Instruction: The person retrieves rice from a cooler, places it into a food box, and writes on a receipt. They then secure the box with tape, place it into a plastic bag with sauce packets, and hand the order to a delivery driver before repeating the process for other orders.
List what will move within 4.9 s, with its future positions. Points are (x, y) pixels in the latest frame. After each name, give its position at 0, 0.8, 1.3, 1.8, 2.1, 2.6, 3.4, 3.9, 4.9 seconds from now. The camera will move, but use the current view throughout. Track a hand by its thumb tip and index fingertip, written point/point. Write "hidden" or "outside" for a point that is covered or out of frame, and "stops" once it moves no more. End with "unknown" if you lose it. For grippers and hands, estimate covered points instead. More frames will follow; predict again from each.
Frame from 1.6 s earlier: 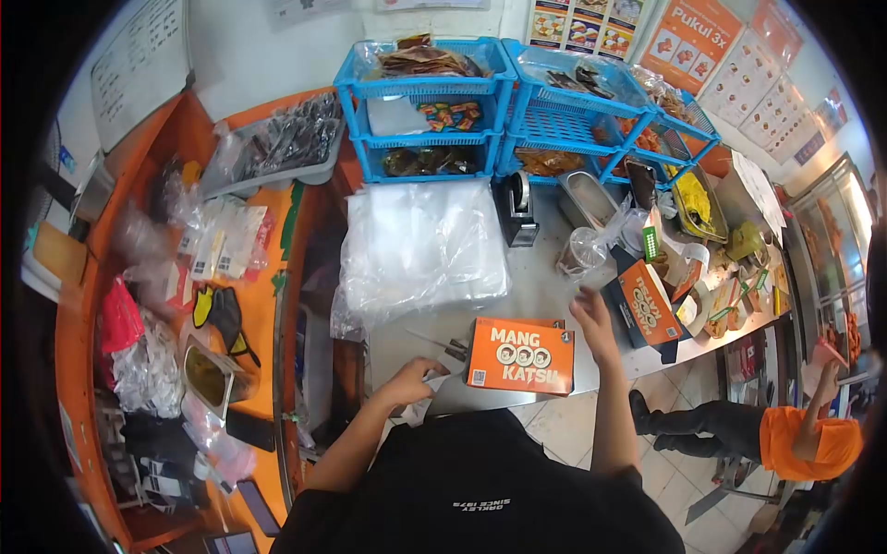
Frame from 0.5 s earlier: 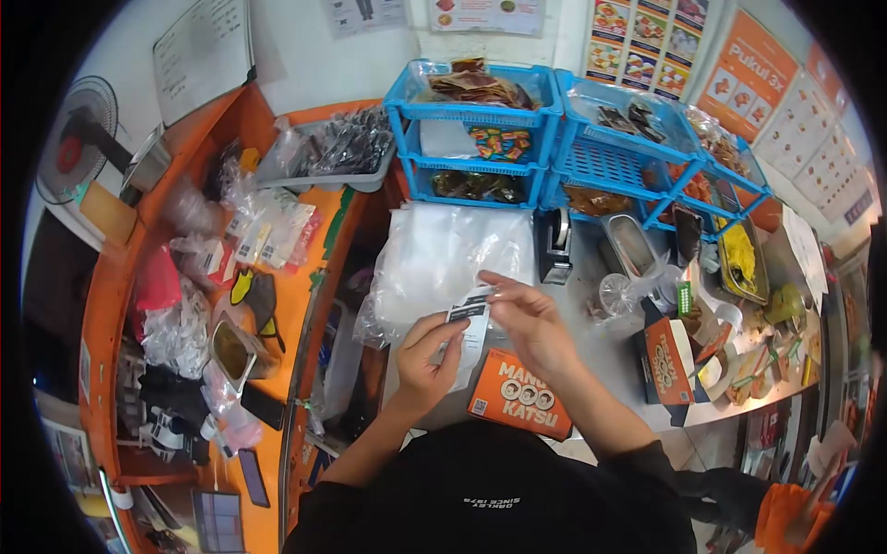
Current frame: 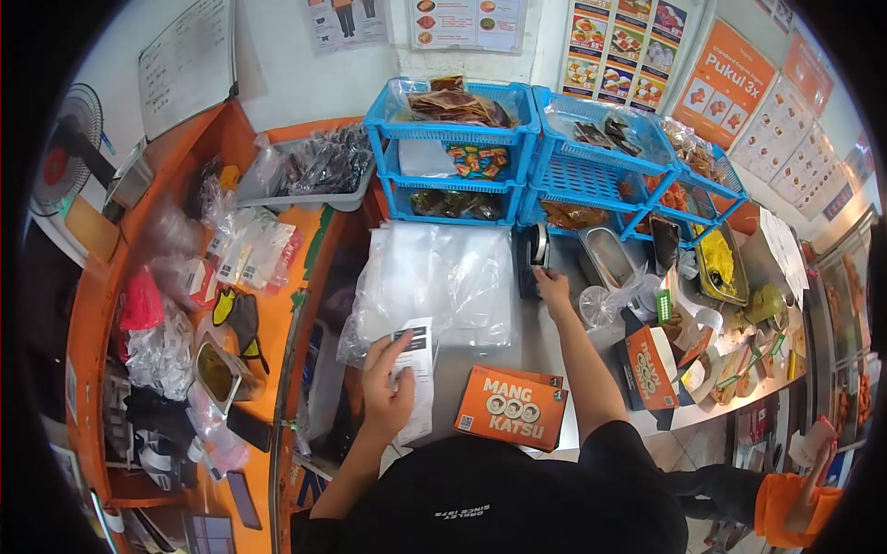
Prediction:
orange Mang Katsu food box: (511, 409) (511, 409) (511, 409) (516, 410) (535, 396) (541, 396) (525, 395) stops
white printed receipt: (414, 377) (470, 388) (514, 398) (512, 397) (537, 385) (538, 384) (524, 390) stops
left hand: (410, 362)/(411, 337) (445, 331)/(446, 324) (459, 374)/(457, 382) (529, 437)/(565, 395) (526, 429)/(575, 389) (535, 437)/(587, 380) (421, 373)/(413, 366) (403, 404)/(400, 397) (232, 535)/outside
right hand: (538, 270)/(546, 267) (497, 418)/(509, 353) (562, 404)/(584, 361) (564, 407)/(572, 370) (603, 387)/(592, 395) (562, 384)/(548, 395) (568, 366)/(573, 345) (429, 299)/(443, 290) (436, 163)/(446, 156)

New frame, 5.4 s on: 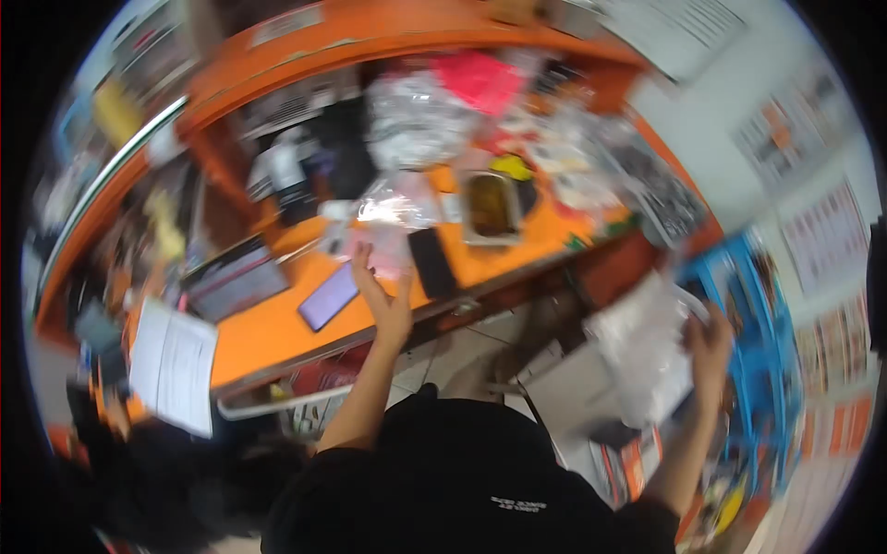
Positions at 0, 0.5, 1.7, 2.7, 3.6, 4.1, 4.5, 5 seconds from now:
clear plastic carrier bag: (646, 346) (638, 369) (629, 414) (632, 435) (626, 351) (644, 377) (683, 403) (590, 368)
white zip tie: (617, 395) (617, 395) (617, 395) (617, 395) (604, 403) (658, 433) stops
left hand: (405, 275)/(354, 249) (651, 329)/(654, 332) (608, 393)/(591, 390) (567, 360)/(572, 361) (611, 337)/(613, 316) (628, 346)/(630, 348) (641, 364)/(652, 348) (567, 325)/(570, 314)
right hand: (695, 313)/(698, 305) (624, 384)/(621, 368) (636, 413)/(626, 412) (677, 444)/(673, 435) (617, 397)/(619, 395) (656, 441)/(655, 441) (688, 451)/(702, 425) (611, 390)/(611, 385)

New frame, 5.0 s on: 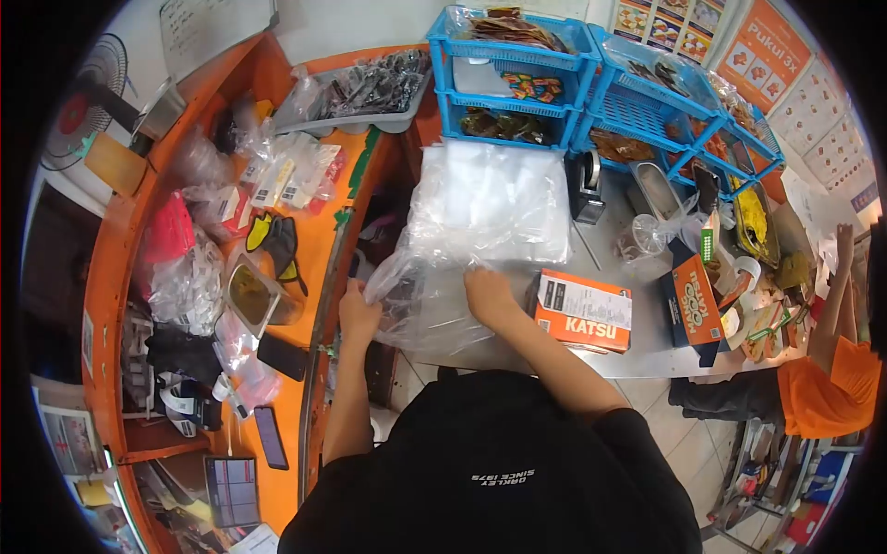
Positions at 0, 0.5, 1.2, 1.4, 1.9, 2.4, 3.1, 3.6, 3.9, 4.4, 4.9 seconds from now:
orange Mang Katsu food box: (582, 312) (582, 312) (656, 300) (652, 315) (544, 297) (519, 306) stops
orange Mang Katsu food box: hidden (576, 314) (624, 336) (595, 303) hidden hidden hidden hidden hidden hidden hidden
white printed receipt: (585, 302) (585, 302) (657, 292) (652, 307) (545, 283) (519, 297) stops
clear plastic carrier bag: (427, 302) (491, 308) (497, 298) (497, 298) (497, 298) (497, 298) (508, 334) (509, 335) (515, 320) (510, 304) (499, 288)
left hand: (376, 294)/(369, 284) (467, 325)/(472, 289) (630, 300)/(613, 280) (624, 306)/(609, 283) (505, 290)/(500, 258) (444, 267)/(433, 264) (494, 292)/(471, 258) (493, 293)/(471, 261) (491, 293)/(463, 263) (455, 270)/(436, 270) (441, 177)/(436, 183)
right hand: (476, 287)/(473, 282) (518, 321)/(532, 285) (686, 312)/(694, 308) (696, 312)/(683, 304) (595, 304)/(571, 306) (572, 272)/(569, 276) (564, 278)/(560, 277) (558, 288)/(558, 277) (580, 295)/(581, 283) (638, 234)/(645, 211) (463, 86)/(484, 85)

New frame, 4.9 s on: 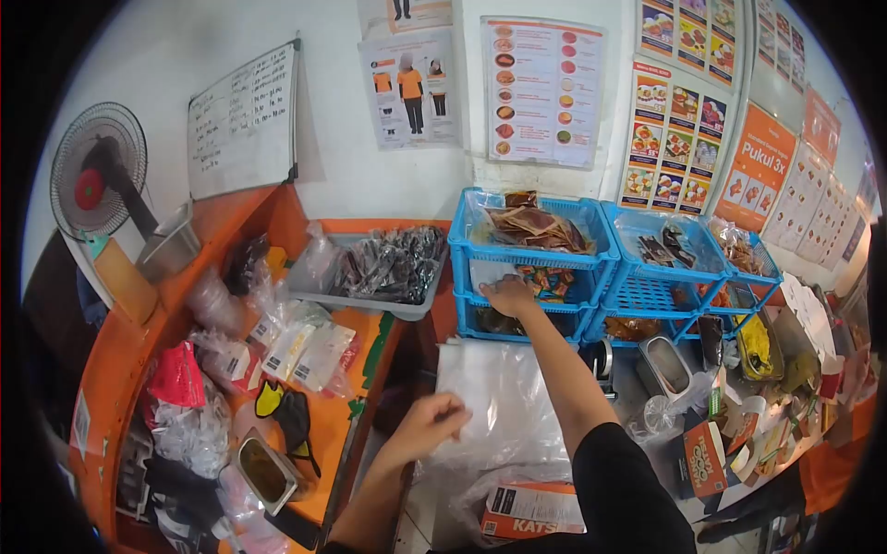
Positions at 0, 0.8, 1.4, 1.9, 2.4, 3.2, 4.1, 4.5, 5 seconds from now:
orange Mang Katsu food box: (534, 510) (534, 510) (534, 510) (534, 510) (534, 510) (534, 510) (534, 510) (534, 510) (534, 546)
white printed receipt: (535, 503) (535, 503) (535, 503) (535, 503) (535, 503) (535, 503) (535, 503) (535, 503) (539, 539)
clear plastic carrier bag: (510, 496) (510, 496) (510, 496) (510, 496) (510, 496) (510, 496) (541, 497) (539, 519) outside
small clear plastic packet: hidden hidden (491, 277) (485, 282) (483, 286) (451, 292) hidden hidden hidden
left hand: (466, 412)/(461, 415) (469, 304)/(458, 307) (469, 297)/(469, 297) (473, 287)/(472, 290) (480, 292)/(477, 293) (450, 325)/(428, 295) (504, 481)/(488, 452) (484, 513)/(485, 499) outside/(483, 521)
right hand: (481, 286)/(500, 280) (488, 302)/(496, 294) (504, 284)/(508, 276) (482, 294)/(488, 281) (486, 285)/(490, 283) (472, 315)/(465, 291) (513, 478)/(520, 470) (570, 512)/(568, 468) (664, 510)/(661, 472)

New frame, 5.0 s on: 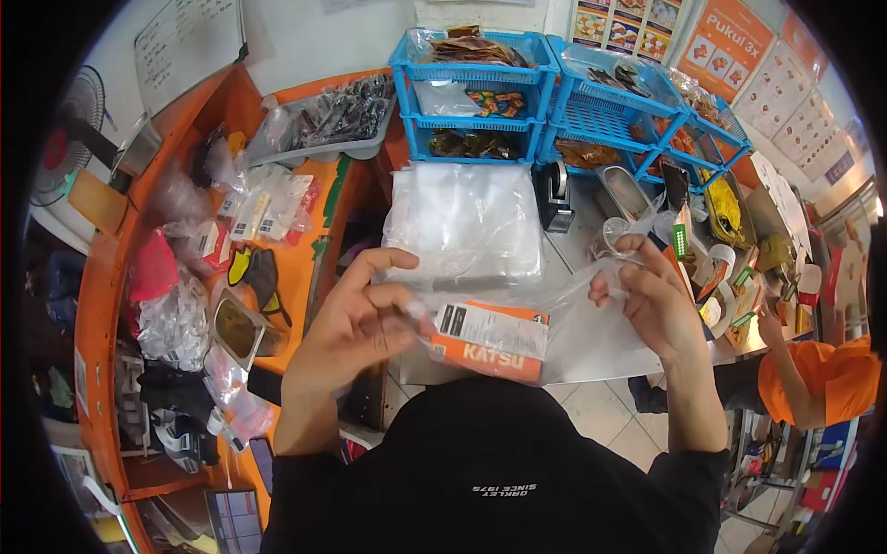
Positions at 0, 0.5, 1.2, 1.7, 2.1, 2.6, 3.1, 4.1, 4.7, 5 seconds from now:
orange Mang Katsu food box: (488, 339) (452, 361) (484, 360) (475, 314) (495, 260) (452, 340) (459, 347) (467, 342) stops
white printed receipt: (491, 328) (423, 343) hidden hidden (495, 254) (457, 332) (474, 338) (480, 334) (475, 325) (476, 324)
clear plastic carrier bag: (506, 330) (455, 347) (472, 342) (472, 278) (481, 237) (444, 339) (465, 346) (462, 341) (470, 344) (462, 346)
white zip tie: hidden hidden hidden hidden hidden hidden hidden hidden (528, 241) (471, 312)
left hand: (416, 337)/(410, 264) (424, 376)/(405, 281) (493, 380)/(517, 354) (479, 305)/(486, 286) (435, 213)/(438, 215) (436, 325)/(437, 317) (467, 343)/(464, 330) (468, 338)/(466, 323) (462, 348)/(456, 334) (463, 350)/(460, 335)
right hand: (621, 279)/(611, 241) (427, 354)/(434, 345) (384, 315)/(398, 310) (538, 289)/(539, 280) (480, 306)/(472, 276) (586, 177)/(588, 182) (608, 187)/(613, 187) (627, 178)/(629, 178) (531, 237)/(532, 238) (472, 315)/(472, 309)

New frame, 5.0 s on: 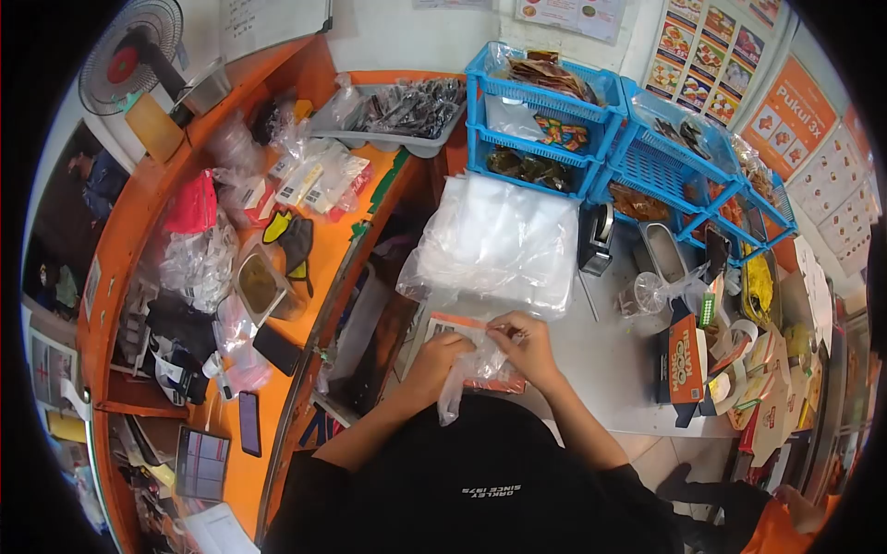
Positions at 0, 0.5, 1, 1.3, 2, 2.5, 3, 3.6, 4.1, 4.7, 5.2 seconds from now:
orange Mang Katsu food box: (477, 353) (474, 349) (488, 355) (491, 355) (494, 356) (477, 351) (478, 379) (442, 405) (367, 368) (202, 356) (212, 280)
orange Mang Katsu food box: hidden hidden hidden hidden hidden hidden hidden (435, 432) (363, 397) (192, 376) (199, 317)
white printed receipt: (492, 343) (493, 342) (494, 341) (499, 339) (494, 343) hidden hidden (430, 403) (364, 353) (197, 345) (209, 265)
clear plastic carrier bag: (471, 360) (481, 372) (462, 341) (464, 341) (463, 343) (472, 344) (472, 359) (429, 383) (372, 352) (203, 327) (212, 253)
white zip tie: (488, 330) (487, 336) (479, 367) (482, 363) (484, 360) hidden hidden hidden hidden hidden hidden
left hand: (470, 364)/(471, 349) (471, 364)/(477, 350) (473, 346)/(473, 338) (476, 348)/(477, 335) (475, 348)/(476, 341) (475, 351)/(474, 337) (476, 346)/(469, 335) (296, 401)/(310, 389) (364, 419)/(316, 354) (231, 386)/(185, 330) (237, 339)/(191, 289)
right hand: (488, 332)/(489, 327) (484, 356)/(483, 346) (482, 372)/(483, 357) (481, 364)/(483, 355) (487, 362)/(487, 361) (491, 351)/(496, 338) (500, 363)/(500, 351) (504, 356)/(512, 341) (384, 349)/(394, 333) (186, 335)/(194, 338) (209, 223)/(217, 237)

